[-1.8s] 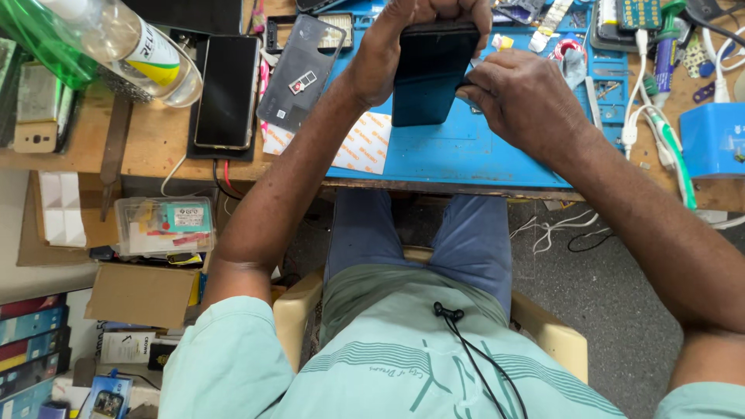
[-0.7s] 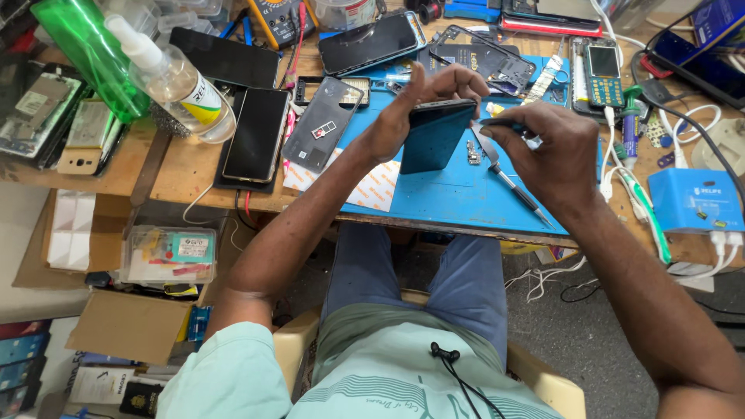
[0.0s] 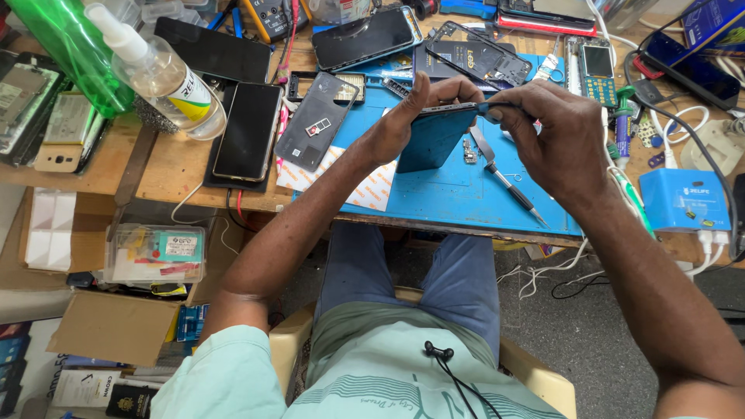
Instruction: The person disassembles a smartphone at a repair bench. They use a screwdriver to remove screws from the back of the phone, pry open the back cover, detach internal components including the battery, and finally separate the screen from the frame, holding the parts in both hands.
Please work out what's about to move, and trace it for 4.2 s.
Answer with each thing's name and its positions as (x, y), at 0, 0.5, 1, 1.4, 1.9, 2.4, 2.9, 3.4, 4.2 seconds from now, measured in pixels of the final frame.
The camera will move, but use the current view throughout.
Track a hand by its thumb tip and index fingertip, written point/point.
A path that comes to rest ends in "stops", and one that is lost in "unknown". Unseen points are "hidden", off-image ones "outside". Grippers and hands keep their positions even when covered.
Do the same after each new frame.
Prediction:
smartphone frame with battery: (438, 130) (437, 132) (440, 140) (439, 153) (447, 151) (445, 167) (449, 172) (448, 170) hidden
smartphone screen panel: (435, 140) (434, 143) (439, 148) (443, 155) (452, 151) (456, 169) (456, 174) (455, 170) (453, 168)
left hand: (415, 84)/(479, 112) (431, 83)/(483, 108) (459, 92)/(499, 95) (481, 99)/(506, 103) (474, 83)/(473, 88) (466, 104)/(465, 106) (460, 122)/(469, 137) (459, 130)/(463, 131) unknown
right hand: (490, 110)/(496, 105) (486, 126)/(487, 114) (480, 119)/(487, 116) (486, 124)/(492, 124) (474, 139)/(483, 126) (462, 177)/(486, 177) (457, 204)/(476, 207) (452, 206)/(468, 209) (448, 211)/(460, 214)

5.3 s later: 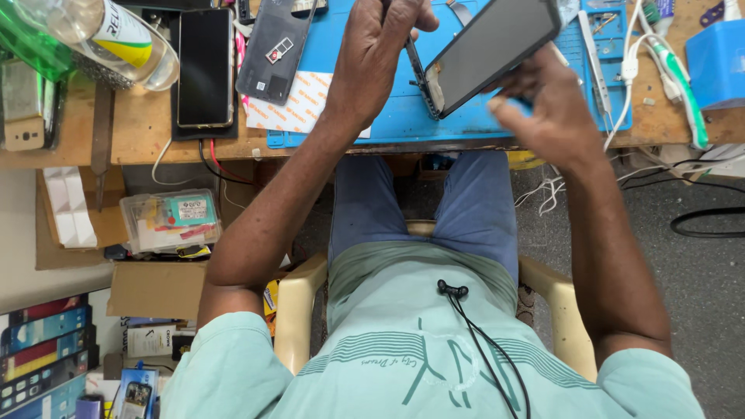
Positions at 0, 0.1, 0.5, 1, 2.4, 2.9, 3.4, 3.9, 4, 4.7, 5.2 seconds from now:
smartphone frame with battery: (417, 68) (415, 66) (393, 56) (468, 82) (531, 54) (521, 63) (515, 58) (478, 1) outside (396, 6) (385, 8)
smartphone screen panel: (494, 49) (483, 50) (478, 41) (524, 64) hidden hidden hidden (501, 52) (497, 47) (492, 43) (497, 48)
left hand: (405, 6)/(426, 22) (397, 13)/(424, 16) (443, 110)/outside (468, 132)/(455, 9) (429, 94)/(424, 69) (433, 119)/(429, 18) (441, 124)/(421, 28) (382, 67)/(403, 46) (363, 55)/(396, 48) (363, 51)/(381, 55) (360, 51)/(377, 50)
right hand: (494, 100)/(497, 45) (465, 112)/(471, 37) (448, 105)/outside (450, 100)/(464, 68) (461, 84)/(458, 64) (457, 95)/(453, 68) (458, 110)/(462, 74) (428, 101)/(436, 66) (424, 102)/(443, 37) (452, 102)/(444, 54) (461, 99)/(450, 56)

